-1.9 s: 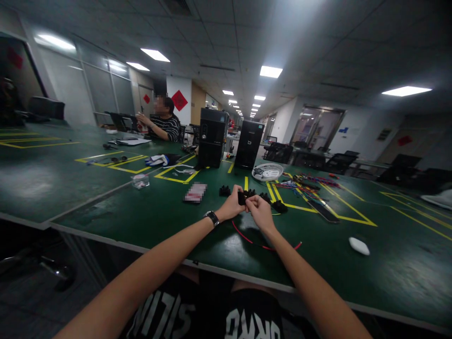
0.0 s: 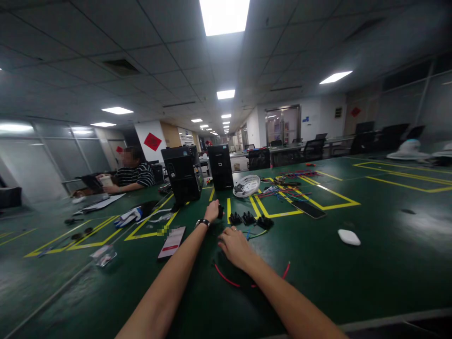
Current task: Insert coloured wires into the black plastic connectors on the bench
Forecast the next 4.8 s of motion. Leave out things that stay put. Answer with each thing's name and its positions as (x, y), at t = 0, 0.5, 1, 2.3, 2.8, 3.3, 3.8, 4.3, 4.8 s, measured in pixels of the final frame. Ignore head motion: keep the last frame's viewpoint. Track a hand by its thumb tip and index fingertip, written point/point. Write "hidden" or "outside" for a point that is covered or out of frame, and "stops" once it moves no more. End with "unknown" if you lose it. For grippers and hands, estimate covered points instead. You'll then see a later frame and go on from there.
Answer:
black plastic connector: (220, 211) (225, 205) hidden (215, 220) stops
black plastic connector: (234, 218) (234, 218) (232, 210) (223, 224) (212, 222) (214, 226) (183, 227) (221, 223) (225, 221)
blue wire: (249, 237) (249, 237) hidden hidden (225, 241) (215, 244) (216, 252) (224, 285) (224, 285)
left hand: (219, 200)/(222, 206) (229, 208)/(227, 208) (236, 215)/(234, 209) (226, 228)/(227, 219) (216, 223)/(215, 217) (201, 216)/(211, 213) (166, 221)/(174, 219) (205, 216)/(210, 215) (202, 216)/(205, 213)
right hand: (219, 245)/(219, 240) (224, 246)/(220, 242) (237, 214)/(233, 213) (227, 232)/(225, 233) (226, 236)/(222, 236) (216, 243)/(217, 248) (221, 248)/(224, 256) (221, 230)/(218, 217) (225, 222)/(227, 219)

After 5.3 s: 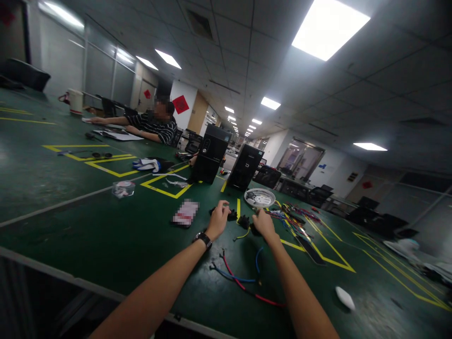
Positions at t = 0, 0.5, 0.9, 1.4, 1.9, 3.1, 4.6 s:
black plastic connector: (255, 229) (253, 218) (229, 220) (230, 221) (235, 223) (205, 208) (235, 215)
green wire: hidden hidden hidden hidden (260, 260) (265, 287) (235, 275)
left hand: (228, 207)/(230, 205) (233, 209)/(233, 207) (221, 204)/(227, 206) (224, 206)/(229, 210) (231, 212)/(233, 215) (203, 194)/(210, 196) (231, 206)/(234, 208)
right hand: (252, 218)/(254, 216) (249, 217)/(252, 212) (231, 224)/(231, 213) (236, 226)/(234, 219) (235, 228)/(233, 226) (248, 235)/(243, 240) (243, 222)/(241, 211)

